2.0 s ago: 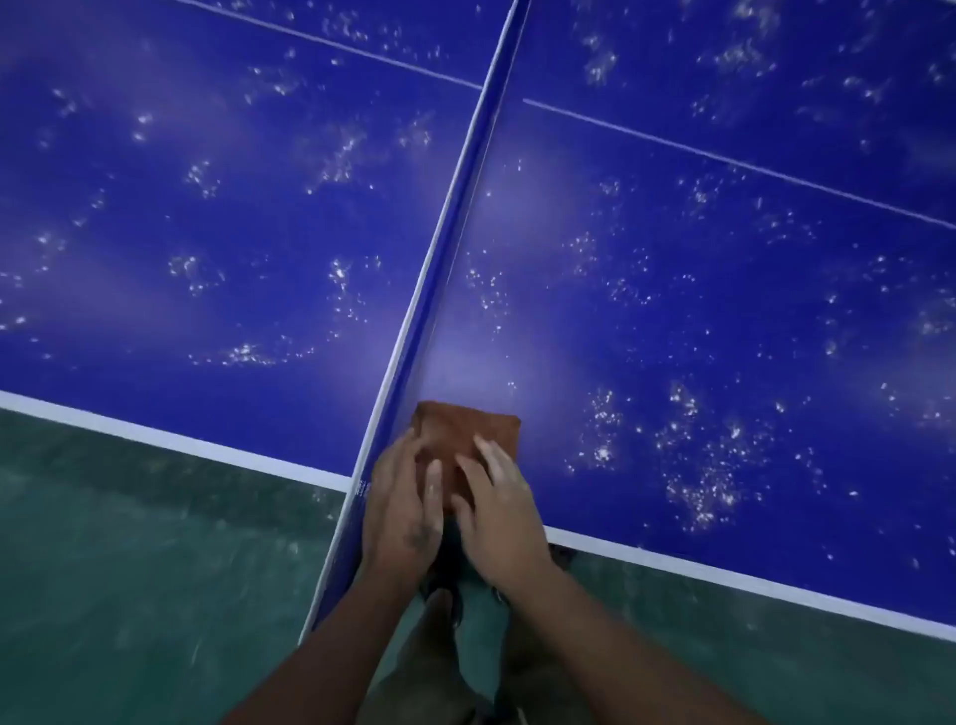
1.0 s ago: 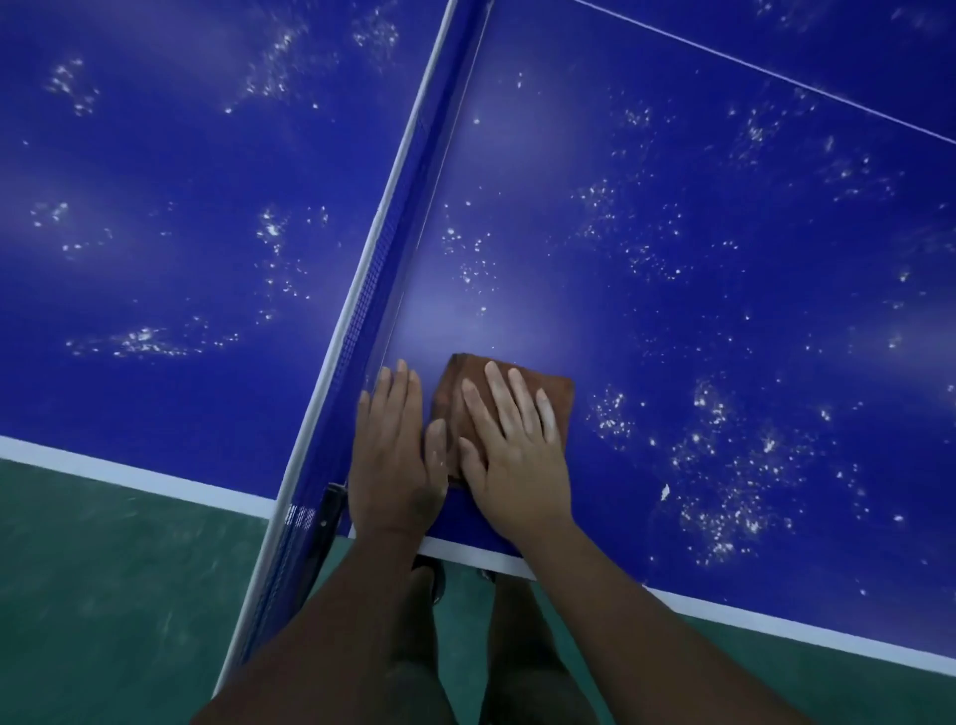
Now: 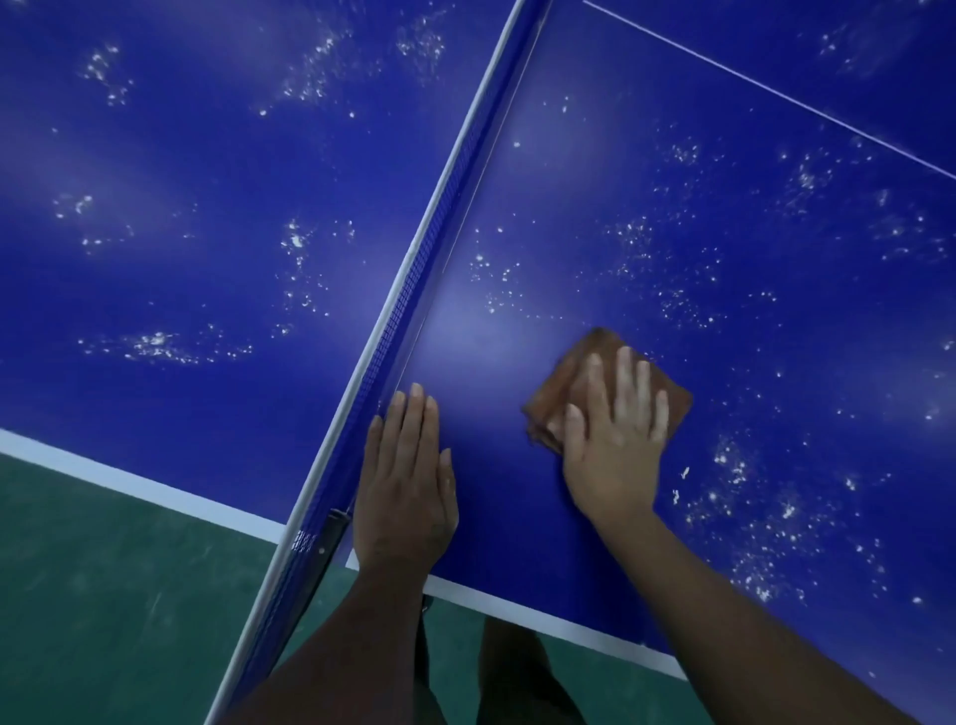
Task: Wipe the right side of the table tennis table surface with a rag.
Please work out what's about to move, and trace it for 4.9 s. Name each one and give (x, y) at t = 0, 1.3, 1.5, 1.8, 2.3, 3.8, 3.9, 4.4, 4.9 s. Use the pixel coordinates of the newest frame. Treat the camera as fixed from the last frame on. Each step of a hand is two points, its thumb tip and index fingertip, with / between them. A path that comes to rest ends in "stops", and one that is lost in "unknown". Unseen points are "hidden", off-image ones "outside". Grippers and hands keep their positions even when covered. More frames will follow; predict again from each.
brown folded rag: (606, 404) (643, 274) (602, 264) (574, 225) (543, 206) (581, 133) (592, 114) (659, 117) (785, 142)
left hand: (437, 449)/(416, 400) (449, 450)/(419, 401) (470, 411)/(442, 362) (511, 316)/(485, 268) (508, 316)/(483, 266) (546, 239)/(516, 183) (546, 243)/(518, 189) stops
right hand: (579, 405)/(604, 356) (611, 273)/(637, 228) (569, 273)/(584, 218) (540, 229)/(556, 180) (507, 214)/(516, 164) (545, 127)/(560, 83) (556, 111)/(573, 68) (619, 115)/(642, 67) (759, 129)/(786, 106)

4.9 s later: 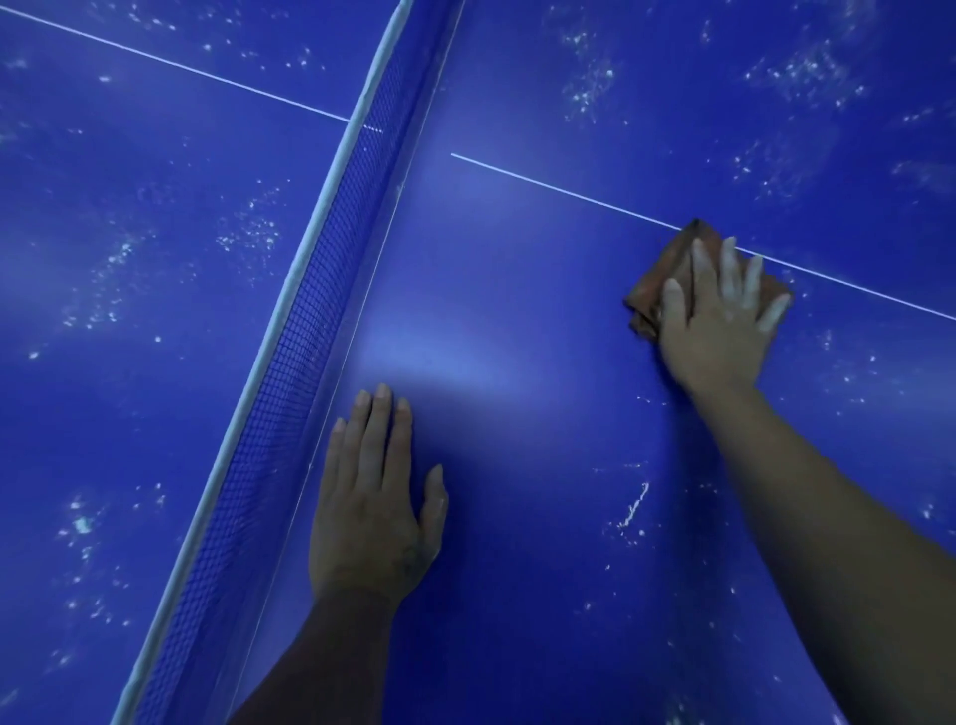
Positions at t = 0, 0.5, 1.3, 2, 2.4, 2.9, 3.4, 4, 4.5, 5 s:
brown folded rag: (707, 294) (654, 324) (726, 391) (720, 467) (674, 537) (591, 585) (624, 599) (655, 655) (728, 724) outside
left hand: (427, 464)/(387, 402) (427, 462)/(387, 399) (427, 461)/(388, 399) (430, 465)/(390, 404) (423, 622)/(388, 558) (423, 649)/(387, 586) (423, 651)/(388, 587) (422, 653)/(386, 591) (423, 656)/(386, 595) (423, 709)/(395, 629)
right hand: (674, 285)/(703, 249) (619, 320)/(635, 270) (696, 382)/(722, 340) (688, 450)/(725, 409) (632, 538)/(642, 476) (546, 592)/(552, 526) (578, 594)/(597, 528) (610, 645)/(635, 581) (692, 706)/(720, 643) outside/(573, 714)

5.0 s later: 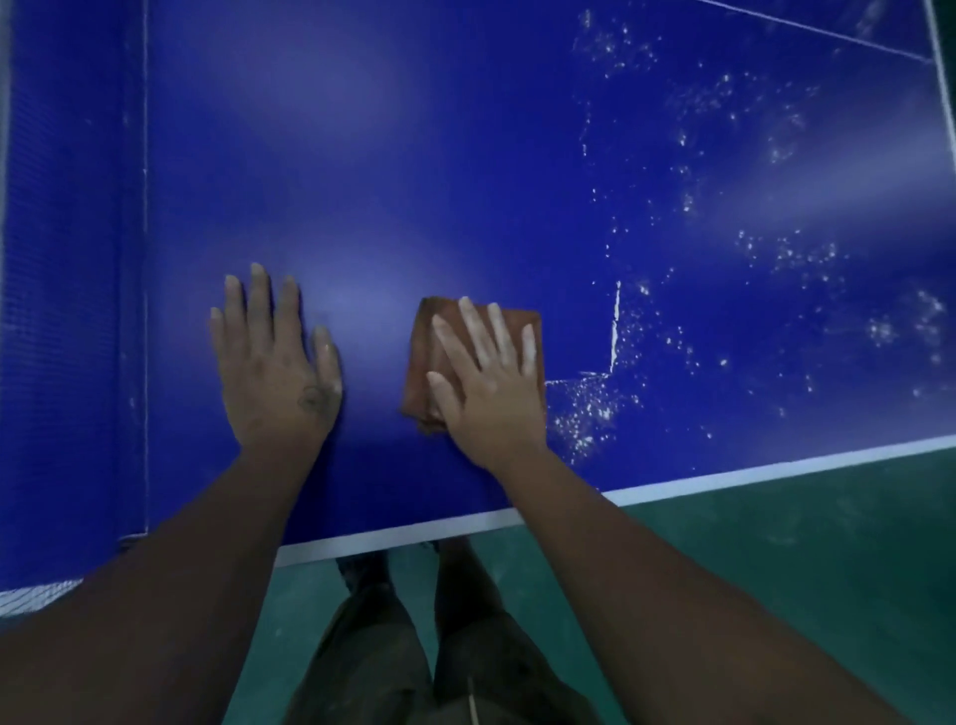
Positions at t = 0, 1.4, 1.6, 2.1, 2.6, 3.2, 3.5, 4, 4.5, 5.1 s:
brown folded rag: (474, 368) (561, 453) (550, 434) (616, 447) (599, 452) (563, 415) (679, 384) (568, 373) (634, 367) (665, 319)
left hand: (313, 319)/(273, 276) (318, 390)/(297, 337) (318, 392)/(298, 338) (408, 416)/(385, 372) (472, 399)/(433, 353) stops
right hand: (440, 370)/(447, 321) (531, 453)/(539, 402) (516, 426)/(536, 378) (585, 449)/(591, 399) (566, 458)/(566, 409) (527, 424)/(524, 375) (650, 386)/(654, 343) (534, 380)/(533, 331) (603, 369)/(611, 322) (636, 320)/(647, 276)

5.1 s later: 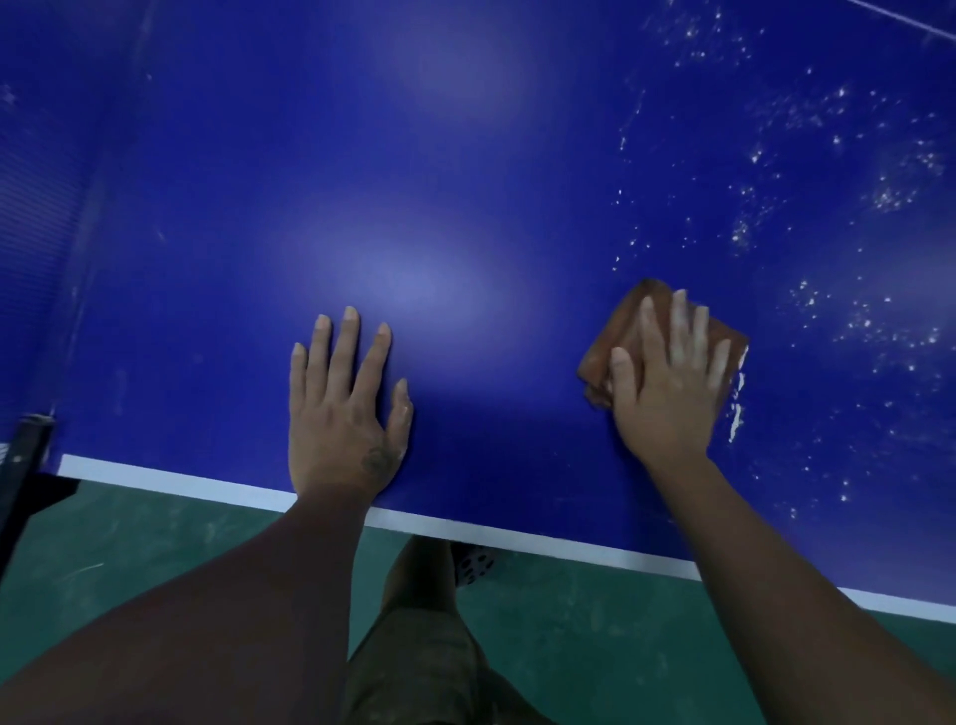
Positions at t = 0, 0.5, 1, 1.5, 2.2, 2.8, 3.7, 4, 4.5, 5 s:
brown folded rag: (662, 356) (618, 283) (563, 230) (693, 254) (724, 190) (724, 118) (665, 71) outside (791, 27) (827, 35)
left hand: (395, 375)/(368, 319) (392, 376)/(366, 321) (403, 326)/(380, 284) (502, 182)/(468, 135) (499, 177)/(469, 133) (496, 177)/(469, 130) (544, 116)/(495, 68) stops
right hand: (625, 347)/(655, 301) (584, 281)/(607, 230) (521, 228)/(546, 176) (659, 249)/(678, 203) (689, 183)/(711, 142) (694, 110)/(716, 71) (630, 66)/(649, 23) outside (761, 6)/outside (798, 19)/outside

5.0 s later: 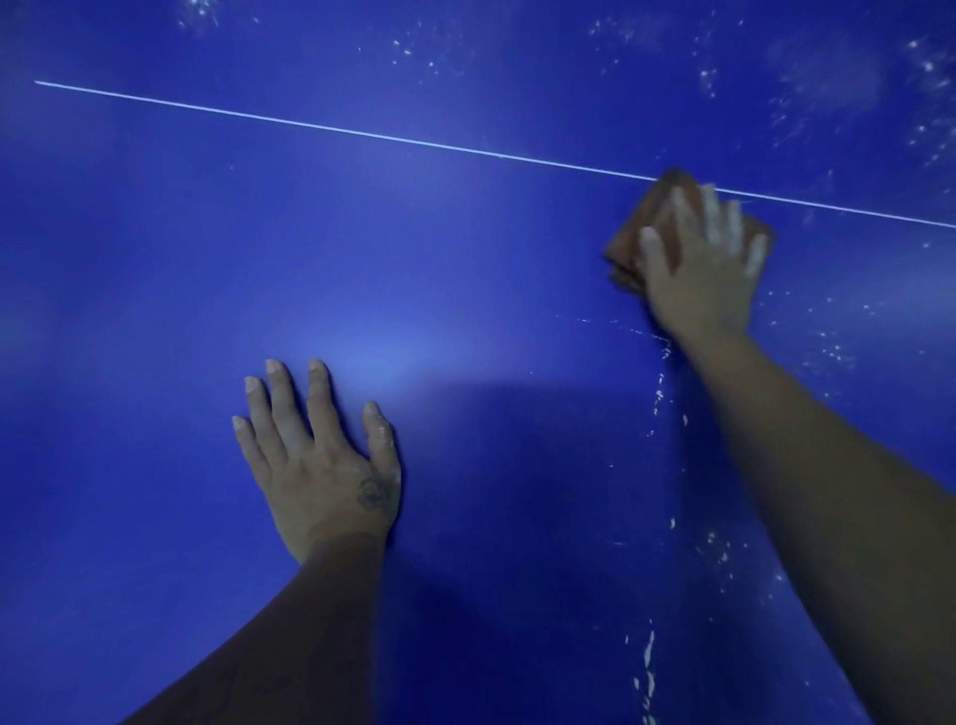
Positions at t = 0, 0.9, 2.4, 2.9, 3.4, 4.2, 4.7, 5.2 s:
brown folded rag: (689, 244) (731, 340) (689, 506) (740, 565) (597, 624) (650, 682) outside outside
left hand: (359, 403)/(297, 365) (356, 402)/(297, 364) (394, 446)/(332, 390) (390, 599)/(350, 537) (391, 598)/(350, 540) (394, 605)/(353, 542) outside/(348, 687) outside/(336, 720)
right hand: (651, 235)/(683, 196) (699, 314)/(742, 286) (652, 484)/(697, 441) (698, 557)/(724, 498) (547, 642)/(548, 568) (608, 690)/(600, 619) outside/(612, 693) outside

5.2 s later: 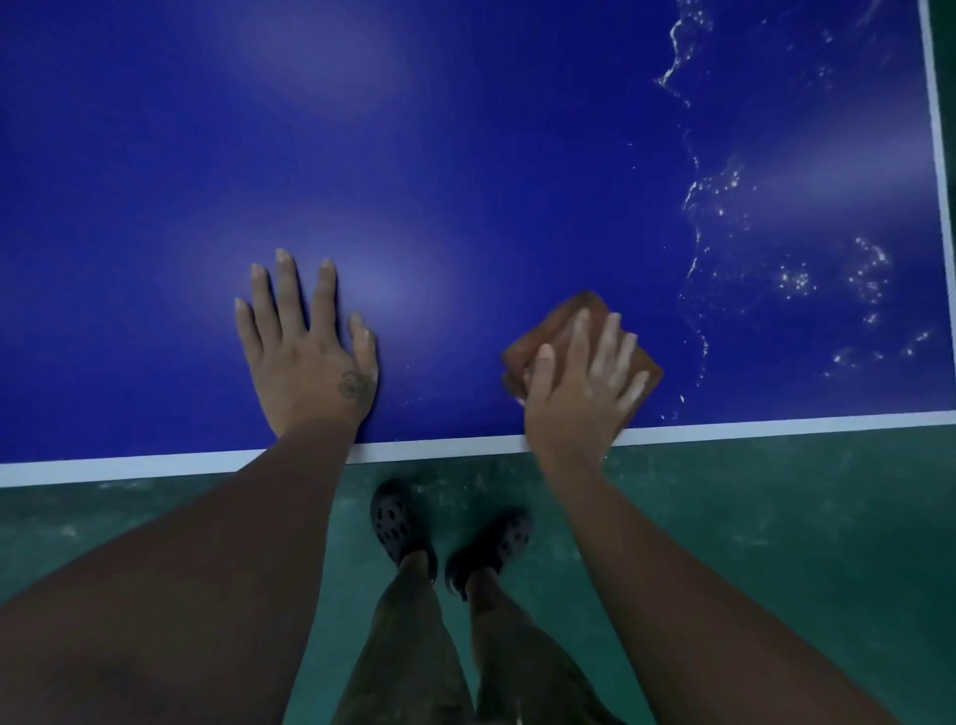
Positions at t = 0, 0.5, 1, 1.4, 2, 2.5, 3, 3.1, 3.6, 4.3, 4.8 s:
brown folded rag: (583, 366) (618, 385) (526, 414) (468, 384) (617, 383) (712, 396) (628, 348) (669, 346) (639, 320) (660, 282) (739, 233)
left hand: (350, 311)/(311, 261) (349, 311)/(310, 259) (344, 308)/(310, 262) (343, 306)/(309, 263) (376, 317)/(345, 269) (542, 307)/(488, 257) (528, 304)/(485, 259) stops
right hand: (552, 348)/(590, 315) (589, 374)/(621, 337) (488, 425)/(491, 371) (434, 380)/(451, 327) (586, 378)/(610, 331) (682, 398)/(690, 352) (597, 358)/(593, 308) (636, 358)/(633, 307) (608, 323)/(605, 276) (631, 282)/(638, 236) (714, 229)/(727, 190)

